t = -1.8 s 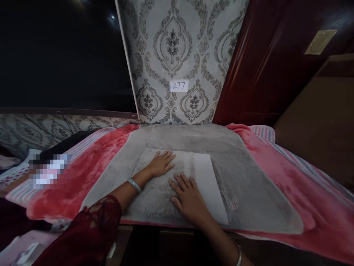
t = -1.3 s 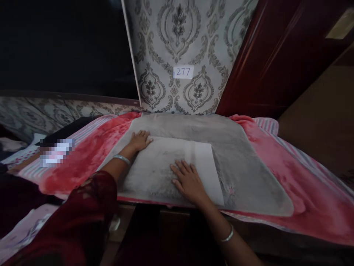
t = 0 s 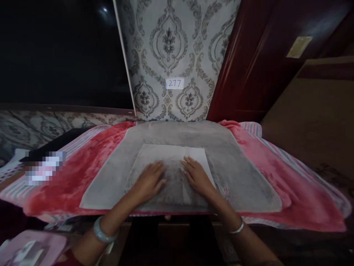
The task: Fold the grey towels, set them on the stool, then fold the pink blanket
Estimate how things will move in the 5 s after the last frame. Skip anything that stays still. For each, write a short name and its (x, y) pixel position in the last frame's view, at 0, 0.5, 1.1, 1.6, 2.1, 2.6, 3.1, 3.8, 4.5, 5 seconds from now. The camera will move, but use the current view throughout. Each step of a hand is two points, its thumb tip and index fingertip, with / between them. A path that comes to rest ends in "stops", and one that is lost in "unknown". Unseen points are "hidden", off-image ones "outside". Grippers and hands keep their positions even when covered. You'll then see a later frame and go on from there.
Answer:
left hand: (163, 180)/(167, 167) (186, 207)/(196, 192) (187, 205)/(196, 191) (173, 200)/(177, 184) (174, 200)/(178, 186) (176, 200)/(176, 184) (172, 195)/(173, 178) (171, 199)/(175, 185) (151, 192)/(150, 176) (151, 191)/(150, 176)
right hand: (185, 172)/(180, 162) (184, 161)/(182, 151) (188, 151)/(188, 145) (183, 183)/(183, 167) (196, 179)/(195, 164) (201, 205)/(199, 182) (173, 178)/(168, 166) (176, 151)/(175, 146) (157, 179)/(151, 169) (168, 160)/(166, 152)

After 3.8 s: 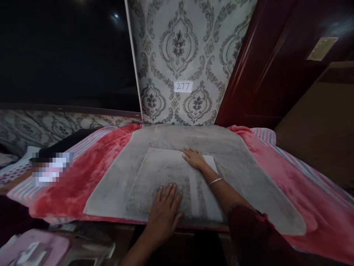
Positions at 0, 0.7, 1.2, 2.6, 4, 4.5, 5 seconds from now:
left hand: (178, 210)/(183, 194) (157, 199)/(156, 182) (157, 199)/(157, 182) (159, 211)/(165, 199) (163, 206)/(165, 186) (148, 193)/(149, 179) (185, 202)/(183, 183)
right hand: (183, 156)/(182, 151) (163, 187)/(157, 175) (175, 165)/(173, 156) (160, 170)/(155, 161) (176, 206)/(172, 186) (176, 204)/(173, 185) (187, 206)/(187, 187)

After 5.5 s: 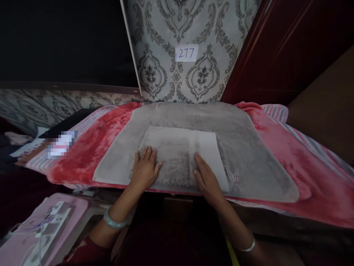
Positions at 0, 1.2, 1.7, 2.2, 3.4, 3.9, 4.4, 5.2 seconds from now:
left hand: (161, 161)/(157, 150) (181, 155)/(180, 142) (165, 140)/(163, 132) (185, 139)/(185, 131) (176, 134)/(170, 128) (161, 153)/(157, 143) unknown
right hand: (194, 171)/(194, 153) (199, 169)/(197, 157) (199, 169)/(195, 157) (198, 169)/(194, 157) (196, 136)/(198, 129) (186, 151)/(188, 140) (210, 165)/(209, 153) (211, 187)/(211, 167)

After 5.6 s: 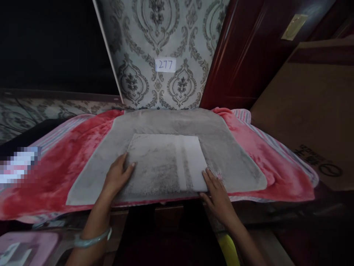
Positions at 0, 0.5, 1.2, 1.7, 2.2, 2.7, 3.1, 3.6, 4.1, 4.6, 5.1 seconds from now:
small folded grey towel with a woven band: (164, 164) (164, 165) (163, 165) (170, 163) (176, 136) (170, 156) (170, 160) (170, 159) (138, 181) (138, 177) (160, 160)
left hand: (134, 163)/(128, 153) (127, 163)/(123, 158) (123, 163)/(122, 155) (127, 160)/(128, 153) (150, 140)/(136, 134) (144, 134)/(142, 136) (135, 161)/(136, 157) (159, 167)/(153, 159) (95, 180)/(90, 172) (97, 164)/(94, 156) (127, 141)/(129, 136)
right hand: (202, 190)/(204, 172) (203, 190)/(203, 173) (160, 196)/(150, 170) (154, 164)/(142, 149) (182, 114)/(180, 108) (195, 133)/(191, 132) (195, 142)/(191, 141) (193, 142)/(191, 141) (186, 143)/(185, 144) (172, 144)/(171, 145) (196, 149)/(194, 145)

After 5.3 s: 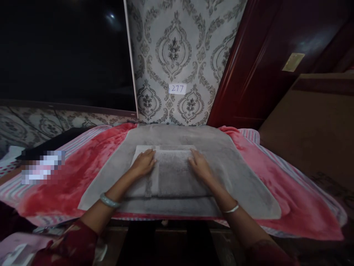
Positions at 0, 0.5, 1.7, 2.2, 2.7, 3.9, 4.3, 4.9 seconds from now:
small folded grey towel with a woven band: (167, 172) (167, 172) (167, 172) (167, 172) (167, 172) (168, 176) (165, 179) (170, 177)
left hand: (154, 161)/(156, 153) (160, 167)/(162, 157) (152, 166)/(157, 158) (155, 165)/(157, 157) (157, 165)/(157, 156) (137, 171)/(133, 162) (136, 179)/(137, 163) (134, 177)/(133, 164)
right hand: (188, 160)/(188, 151) (179, 165)/(180, 155) (178, 167)/(179, 157) (169, 165)/(169, 155) (185, 167)/(187, 156) (197, 197)/(198, 178) (196, 199)/(196, 179) (159, 196)/(151, 180)

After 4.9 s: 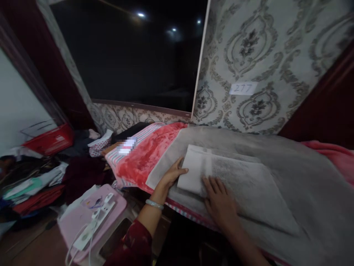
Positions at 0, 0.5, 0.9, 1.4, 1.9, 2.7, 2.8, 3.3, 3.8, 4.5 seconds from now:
small folded grey towel with a woven band: (227, 183) (218, 176) (231, 167) (286, 169) hidden hidden hidden hidden hidden hidden
left hand: (190, 171)/(184, 157) (190, 164)/(184, 155) (191, 163)/(184, 156) unknown
right hand: (210, 198)/(202, 179) (205, 188)/(199, 174) (218, 169)/(212, 155) unknown

